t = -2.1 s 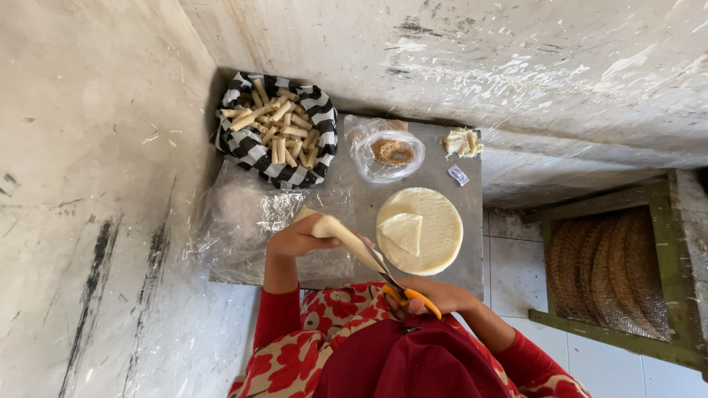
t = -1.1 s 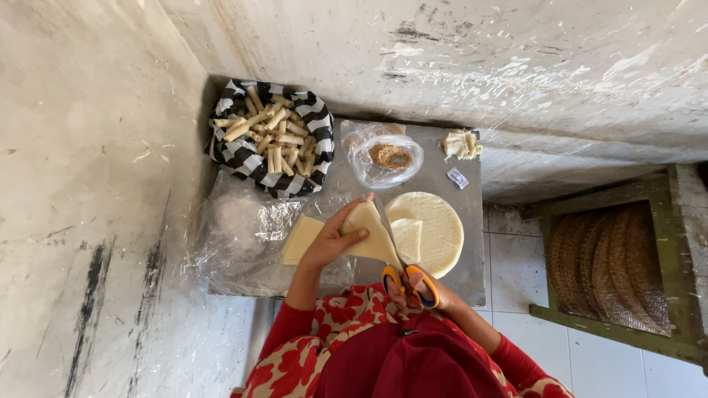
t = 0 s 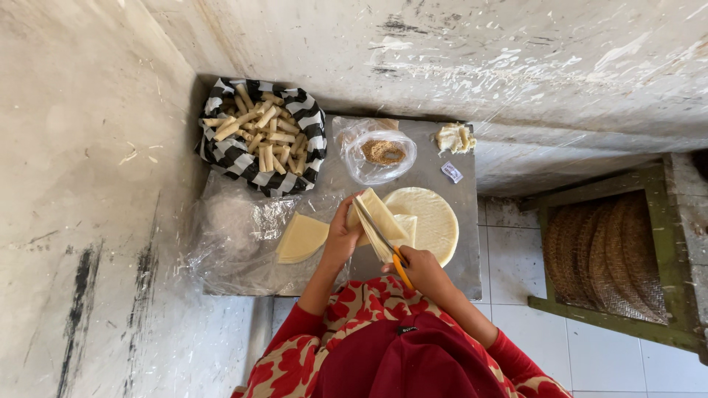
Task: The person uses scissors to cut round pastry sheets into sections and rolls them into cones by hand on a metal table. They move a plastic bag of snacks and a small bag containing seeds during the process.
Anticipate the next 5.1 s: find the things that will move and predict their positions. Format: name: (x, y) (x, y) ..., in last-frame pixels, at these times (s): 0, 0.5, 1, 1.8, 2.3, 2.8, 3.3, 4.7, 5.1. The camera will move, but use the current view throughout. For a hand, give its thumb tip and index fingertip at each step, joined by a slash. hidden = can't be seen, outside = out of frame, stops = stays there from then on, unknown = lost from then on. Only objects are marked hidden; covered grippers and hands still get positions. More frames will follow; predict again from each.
orange-handled scissors: (394, 254) (395, 256) (425, 225) (298, 238) (311, 200) (415, 205) (425, 200) (465, 223) (469, 259)
folded wedge of pastry sheets: (376, 222) (376, 223) (350, 222) (279, 288) (287, 267) (312, 237) stops
left hand: (367, 223)/(363, 196) (376, 229)/(366, 198) (355, 226)/(339, 197) (282, 287)/(256, 263) (261, 264)/(270, 256) (308, 240)/(291, 225) (391, 230)/(384, 210) (374, 257)/(377, 243) (400, 260)/(405, 254)
right hand: (383, 267)/(401, 266) (382, 269)/(398, 270) (419, 235)/(421, 233) (312, 240)/(306, 229) (316, 206)/(311, 191) (417, 213)/(420, 197) (420, 211)/(431, 200) (447, 221)/(454, 226) (447, 262)/(454, 267)

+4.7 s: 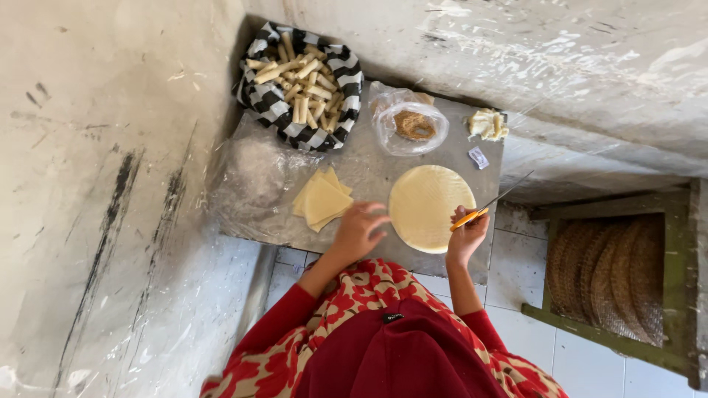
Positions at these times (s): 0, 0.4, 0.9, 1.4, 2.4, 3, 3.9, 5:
orange-handled scissors: (478, 212) (476, 248) (468, 242) (471, 241) (449, 202) (452, 203) (449, 209) (445, 210)
stack of round pastry sheets: (431, 208) (431, 208) (431, 208) (433, 211) (428, 197) (430, 195) (427, 206) (418, 214)
left hand: (383, 232)/(388, 218) (407, 240)/(413, 235) (409, 253)/(419, 242) (412, 242)/(418, 232) (414, 200)/(406, 194) (421, 196)/(412, 194) (417, 212)/(407, 201) (414, 214)/(418, 196)
right hand: (460, 208)/(466, 213) (454, 248)/(460, 254) (452, 245)/(460, 250) (459, 249)/(468, 250) (446, 215)/(459, 209) (449, 213)/(463, 208) (448, 221)/(460, 211) (445, 224)/(459, 215)

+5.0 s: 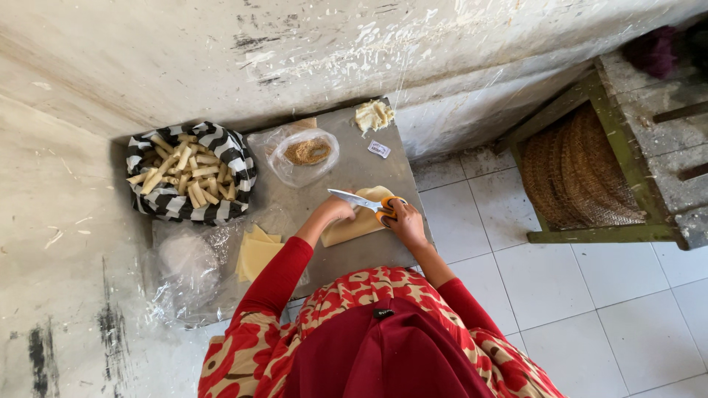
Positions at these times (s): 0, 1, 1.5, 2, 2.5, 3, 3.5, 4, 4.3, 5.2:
orange-handled scissors: (376, 206) (411, 242) (383, 252) (353, 254) (333, 271) (344, 283) (337, 276) (338, 284) (337, 278) (334, 278)
stack of round pastry sheets: (358, 219) (338, 169) (296, 166) (257, 183) (206, 217) (212, 228) (216, 225) (226, 235) (230, 234) (240, 227)
left hand: (357, 220)/(355, 201) (329, 168)/(331, 160) (280, 168)/(288, 158) (247, 196)/(246, 177) (211, 232)/(215, 216) (215, 243)/(228, 221) (220, 237)/(231, 219) (239, 240)/(246, 225) (241, 240)/(242, 227) (250, 233)/(243, 214)
right hand: (383, 218)/(389, 204) (419, 268)/(392, 264) (413, 270)/(378, 276) (391, 270)/(367, 280) (368, 291)/(362, 289) (385, 304)/(346, 295) (373, 293)/(355, 286) (363, 307)/(350, 293) (360, 295)/(353, 286) (338, 297)/(356, 283)

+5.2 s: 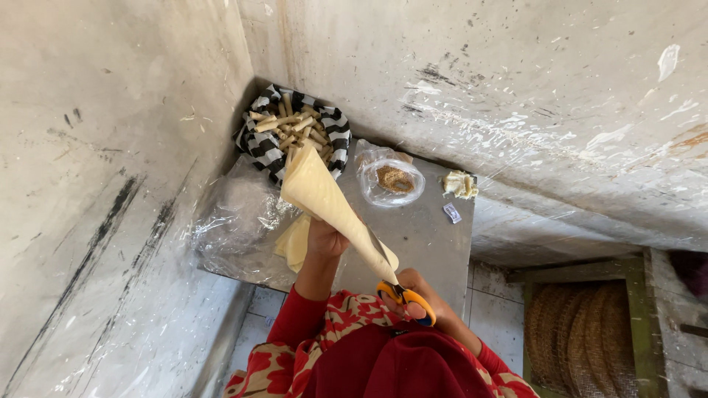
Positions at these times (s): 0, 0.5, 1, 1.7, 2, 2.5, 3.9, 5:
orange-handled scissors: (396, 291) (389, 294) (392, 282) (395, 285) (394, 287) (393, 287) (414, 244) (403, 258)
stack of round pastry sheets: (331, 207) (334, 210) (339, 202) (343, 205) (344, 206) (350, 211) (381, 214) (386, 242)
left hand: (336, 216)/(340, 198) (342, 216)/(347, 198) (335, 216)/(336, 186) (334, 221)/(337, 190) (335, 222)/(338, 189) (348, 225)/(352, 185) (375, 224)/(372, 198) (384, 245)/(373, 234)
right hand: (404, 307)/(403, 307) (412, 320)/(382, 306) (425, 304)/(373, 288) (418, 302)/(375, 284) (409, 302)/(390, 299) (403, 302)/(377, 288) (434, 256)/(383, 247) (416, 252)/(389, 269)

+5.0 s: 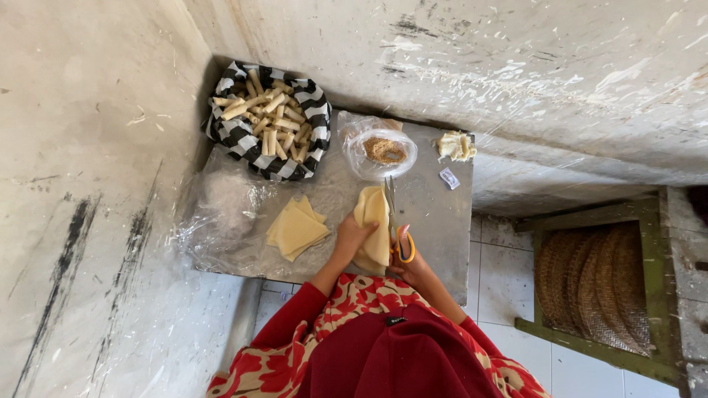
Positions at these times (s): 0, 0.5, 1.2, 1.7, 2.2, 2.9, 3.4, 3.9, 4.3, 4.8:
orange-handled scissors: (397, 234) (396, 233) (424, 221) (405, 221) (423, 218) (434, 209) (438, 191) (474, 177) (385, 216) (440, 202)
stack of round pastry sheets: (374, 224) (368, 220) (368, 247) stops
folded bunch of half-round pastry sheets: hidden hidden (368, 211) (366, 203) (366, 203) (366, 201) (359, 218) (353, 214) (356, 214) (355, 219)
thin half-round pastry sheet: hidden hidden hidden hidden (383, 223) (407, 224) (407, 215) (420, 197) (406, 182) (406, 182)
left hand: (377, 222)/(365, 212) (371, 244)/(374, 229) (362, 221)/(364, 213) (357, 207)/(360, 203) (353, 204)/(362, 206) (354, 201)/(360, 206) (352, 205)/(360, 210) (348, 208)/(351, 203) (353, 208)/(355, 203) (346, 203)/(350, 201)
right hand: (410, 228)/(384, 248) (400, 226)/(381, 242) (426, 221)/(409, 231) (386, 234)/(397, 225) (398, 234)/(408, 229) (407, 224)/(417, 216) (414, 207)/(425, 199) (455, 188)/(472, 187) (382, 230)/(389, 214) (421, 215)/(427, 207)

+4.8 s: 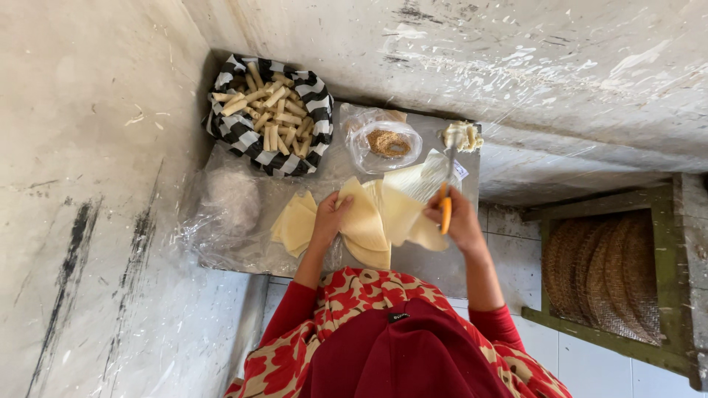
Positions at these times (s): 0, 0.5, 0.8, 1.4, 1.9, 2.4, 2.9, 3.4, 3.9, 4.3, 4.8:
orange-handled scissors: (447, 197) (404, 209) (407, 212) (387, 230) (385, 224) (417, 188) (407, 198) (409, 260) (406, 259) (400, 259) (396, 268)
folded bunch of half-round pastry sheets: (361, 214) (371, 205) (369, 215) (374, 237) (371, 248) (386, 212) (373, 208) (342, 211) (339, 217) (338, 223) (349, 236)
thin half-round pastry sheet: (412, 220) (444, 193) stops
left hand: (351, 198)/(355, 195) (362, 194)/(367, 189) (354, 195)/(361, 192) (378, 215)/(387, 214) (378, 227)/(392, 226) (349, 205)/(377, 192) (359, 204)/(368, 200) (330, 199)/(339, 195) (332, 215)/(342, 207) (334, 224)/(345, 214) (344, 241)/(355, 231)
right hand: (427, 210)/(434, 201) (388, 231)/(396, 217) (389, 234)/(394, 217) (401, 232)/(396, 217) (383, 238)/(391, 215) (396, 202)/(403, 195) (390, 210)/(396, 202) (432, 283)/(410, 288) (432, 274)/(412, 289) (432, 271)/(413, 288) (429, 288)/(409, 295)

